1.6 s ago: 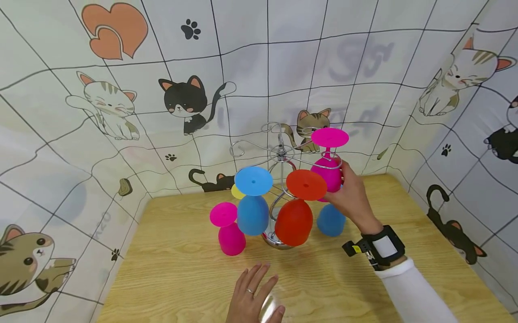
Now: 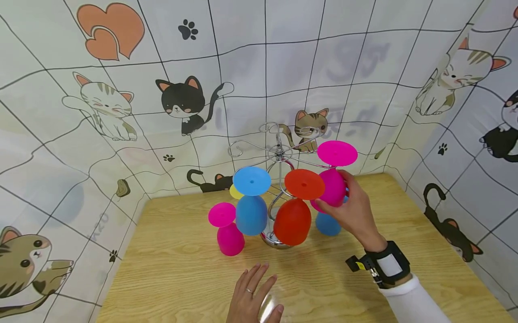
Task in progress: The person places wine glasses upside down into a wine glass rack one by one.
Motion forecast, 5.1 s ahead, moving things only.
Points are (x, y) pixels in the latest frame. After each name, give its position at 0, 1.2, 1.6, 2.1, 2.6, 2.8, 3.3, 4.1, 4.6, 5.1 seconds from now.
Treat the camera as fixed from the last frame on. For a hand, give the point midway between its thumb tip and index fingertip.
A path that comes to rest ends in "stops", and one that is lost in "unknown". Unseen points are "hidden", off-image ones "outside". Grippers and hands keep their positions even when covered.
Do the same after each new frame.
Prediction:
left hand: (284, 291) (282, 289) (282, 289) (282, 289) (277, 285) (273, 280) (253, 263) (227, 236) stops
right hand: (331, 186) (329, 187) (328, 190) (331, 191) (332, 193) (334, 194) (331, 232) (306, 282) (297, 287) (295, 291)

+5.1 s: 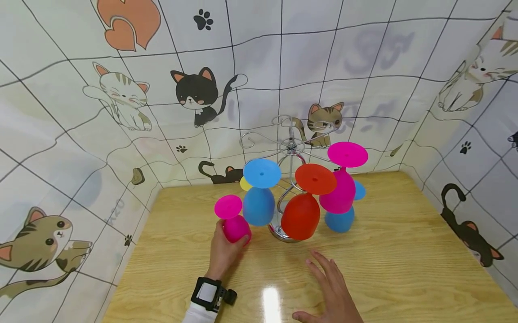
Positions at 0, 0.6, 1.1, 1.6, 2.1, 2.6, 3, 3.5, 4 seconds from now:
pink plastic wine glass: (234, 224) (217, 233) (228, 244) (260, 261) (282, 269) (289, 272) (289, 274) stops
left hand: (240, 227) (224, 235) (236, 247) (269, 261) (295, 270) (304, 274) stops
right hand: (303, 286) (303, 286) (306, 286) (302, 292) (295, 290) (303, 277) (301, 275) stops

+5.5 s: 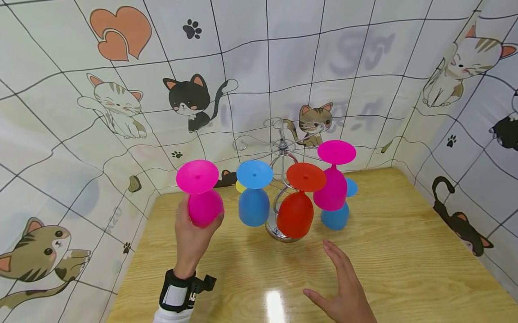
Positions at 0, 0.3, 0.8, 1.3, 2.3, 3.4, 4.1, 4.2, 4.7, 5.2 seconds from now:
pink plastic wine glass: (204, 200) (209, 188) (223, 177) (231, 171) (243, 162) (242, 161) (236, 166) (237, 166) (242, 162) (241, 162)
left hand: (211, 204) (217, 195) (227, 184) (237, 178) (248, 173) (247, 170) (244, 174) (245, 175) (248, 174) (242, 177)

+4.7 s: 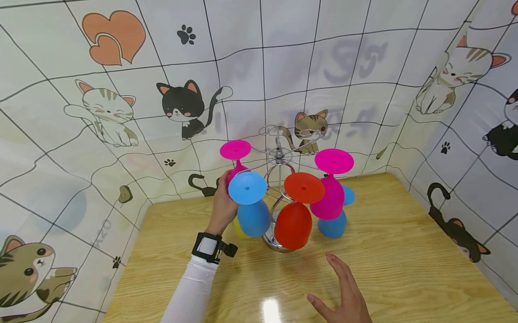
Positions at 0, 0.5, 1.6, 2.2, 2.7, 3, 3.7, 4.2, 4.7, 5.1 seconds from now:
blue plastic wine glass: (333, 223) (333, 223) (333, 223) (333, 223) (335, 221) (336, 220) (352, 216) (368, 220) (373, 242) (349, 268)
left hand: (243, 181) (238, 185) (239, 223) (245, 243) (250, 254) (253, 255) (258, 259) (264, 267) (295, 285) (335, 285)
right hand: (321, 276) (321, 275) (347, 229) (343, 218) (338, 216) (338, 215) (353, 217) (370, 220) (368, 239) (342, 262)

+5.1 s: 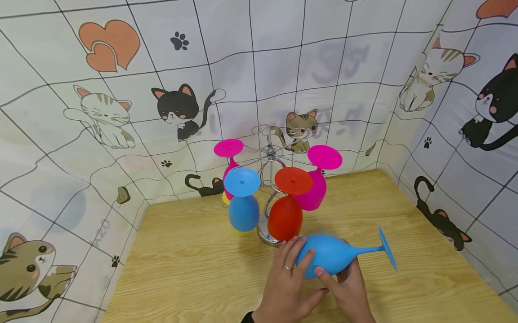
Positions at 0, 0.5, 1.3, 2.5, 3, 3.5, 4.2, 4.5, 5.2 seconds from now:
pink plastic wine glass: (316, 184) (316, 184) (316, 184) (316, 184) (314, 186) (309, 196) (287, 211) (280, 212) (264, 212)
pink plastic wine glass: (231, 167) (231, 167) (231, 167) (231, 167) (234, 162) (243, 161) (255, 157) (259, 155) (278, 155)
blue plastic wine glass: (333, 254) (331, 257) (344, 251) (351, 249) (349, 245) (351, 243) (351, 235) (345, 231) (339, 227)
red plastic wine glass: (287, 210) (287, 210) (287, 210) (291, 210) (284, 211) (276, 213) (249, 205) (244, 201) (236, 192)
blue plastic wine glass: (244, 206) (244, 206) (244, 206) (244, 206) (235, 203) (231, 192) (230, 174) (230, 165) (243, 158)
chrome wine glass rack: (270, 182) (270, 182) (270, 182) (270, 178) (269, 174) (272, 168) (272, 179) (271, 174) (275, 177)
left hand: (323, 272) (321, 265) (332, 260) (294, 192) (285, 192) (267, 191) (237, 181) (232, 177) (225, 165)
right hand: (331, 252) (326, 254) (341, 250) (349, 248) (349, 244) (351, 242) (350, 233) (345, 230) (340, 226)

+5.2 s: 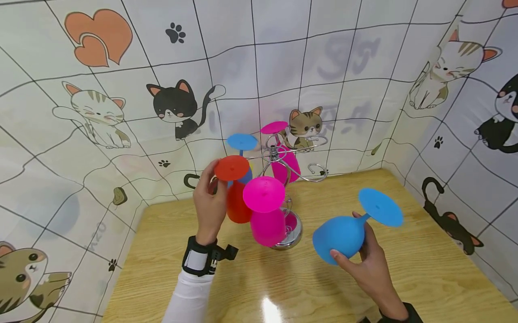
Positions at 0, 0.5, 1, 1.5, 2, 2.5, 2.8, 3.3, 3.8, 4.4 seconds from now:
pink plastic wine glass: (267, 217) (257, 214) (253, 213) stops
blue plastic wine glass: (347, 233) (344, 230) (341, 228) (337, 207) (330, 199) (318, 194) (309, 194) (299, 199) (295, 206) (304, 210)
red plastic wine glass: (237, 196) (232, 190) (230, 187) (226, 188) stops
left hand: (225, 167) (224, 160) (224, 159) (215, 175) (230, 224) (250, 262) (254, 267) (257, 270) stops
right hand: (348, 231) (346, 228) (344, 226) (341, 209) (334, 201) (321, 196) (312, 196) (301, 201) (297, 210) (306, 212)

